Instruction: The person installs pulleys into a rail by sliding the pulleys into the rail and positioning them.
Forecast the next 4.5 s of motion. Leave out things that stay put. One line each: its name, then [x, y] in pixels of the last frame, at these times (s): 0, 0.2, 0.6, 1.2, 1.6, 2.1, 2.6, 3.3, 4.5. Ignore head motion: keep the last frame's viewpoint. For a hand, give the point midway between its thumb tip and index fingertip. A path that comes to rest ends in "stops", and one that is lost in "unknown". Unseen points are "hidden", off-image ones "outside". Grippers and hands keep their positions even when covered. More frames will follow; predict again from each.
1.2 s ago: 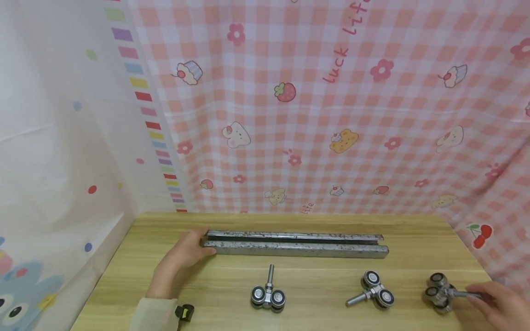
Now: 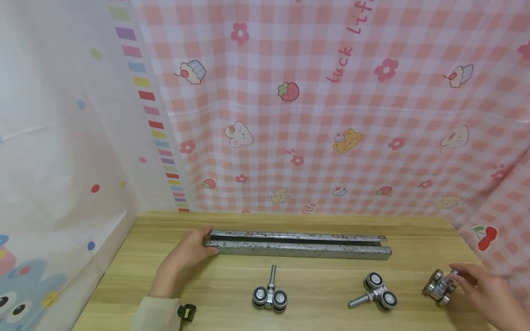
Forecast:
metal four-wheel pulley with bolt: [441, 287] [441, 284] [439, 278] [431, 264] [424, 260] [418, 256] [410, 253] [403, 251] [394, 246]
right hand: [443, 266] [444, 264] [444, 257] [433, 246] [425, 240] [418, 237] [410, 234] [401, 232] [391, 229]

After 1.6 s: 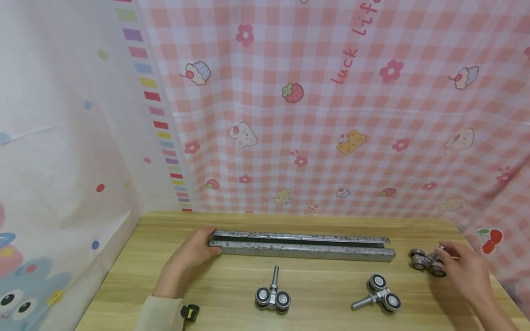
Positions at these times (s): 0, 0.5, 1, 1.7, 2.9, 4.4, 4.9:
metal four-wheel pulley with bolt: [428, 262] [422, 258] [414, 255] [406, 253] [398, 248] [385, 243] [378, 243]
right hand: [429, 242] [422, 239] [414, 236] [405, 233] [394, 231] [380, 231] [373, 231]

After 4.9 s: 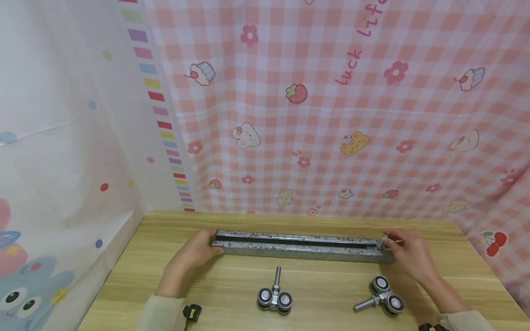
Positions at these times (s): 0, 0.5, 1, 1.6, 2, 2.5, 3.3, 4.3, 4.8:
metal four-wheel pulley with bolt: [381, 245] [372, 244] [365, 244] [358, 243] [351, 243] [345, 244] [332, 242] [317, 241] [311, 241]
right hand: [376, 232] [367, 233] [361, 232] [353, 231] [347, 232] [340, 232] [328, 231] [313, 231] [307, 231]

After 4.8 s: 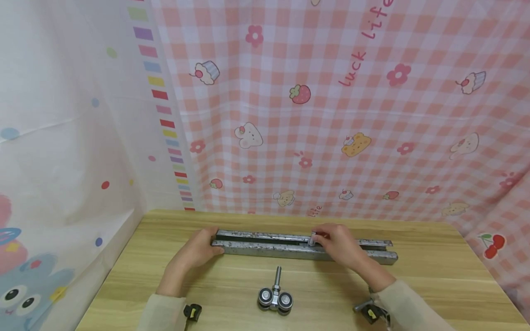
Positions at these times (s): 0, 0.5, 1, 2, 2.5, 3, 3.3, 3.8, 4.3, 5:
metal four-wheel pulley with bolt: [311, 242] [305, 241] [299, 240] [289, 240] [283, 240] [277, 239] [273, 239] [267, 239] [261, 238] [251, 239]
right hand: [308, 231] [301, 231] [295, 230] [285, 230] [279, 229] [273, 229] [269, 228] [263, 227] [257, 226] [248, 227]

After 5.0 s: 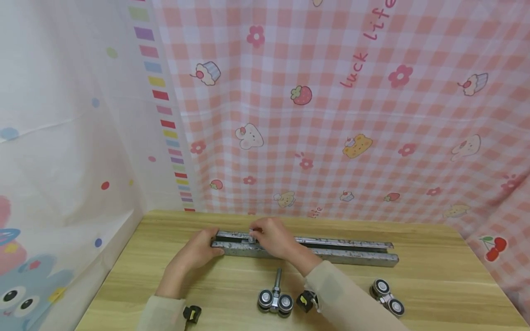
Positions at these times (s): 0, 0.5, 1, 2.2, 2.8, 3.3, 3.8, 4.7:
metal four-wheel pulley with bolt: [385, 299] [385, 299] [385, 299] [385, 299] [385, 299] hidden hidden [385, 287]
right hand: [248, 228] [243, 230] [241, 228] [292, 229] [327, 247] [336, 281] [345, 304] [349, 304]

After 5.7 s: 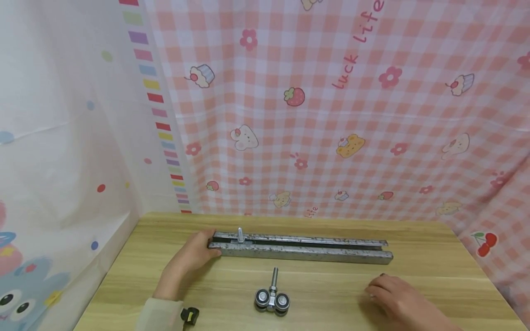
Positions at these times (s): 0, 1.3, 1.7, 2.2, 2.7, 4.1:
metal four-wheel pulley with bolt: hidden [396, 294] [398, 290] [404, 286] [407, 279] [411, 257]
right hand: [361, 293] [395, 276] [398, 274] [404, 266] [409, 259] [411, 238]

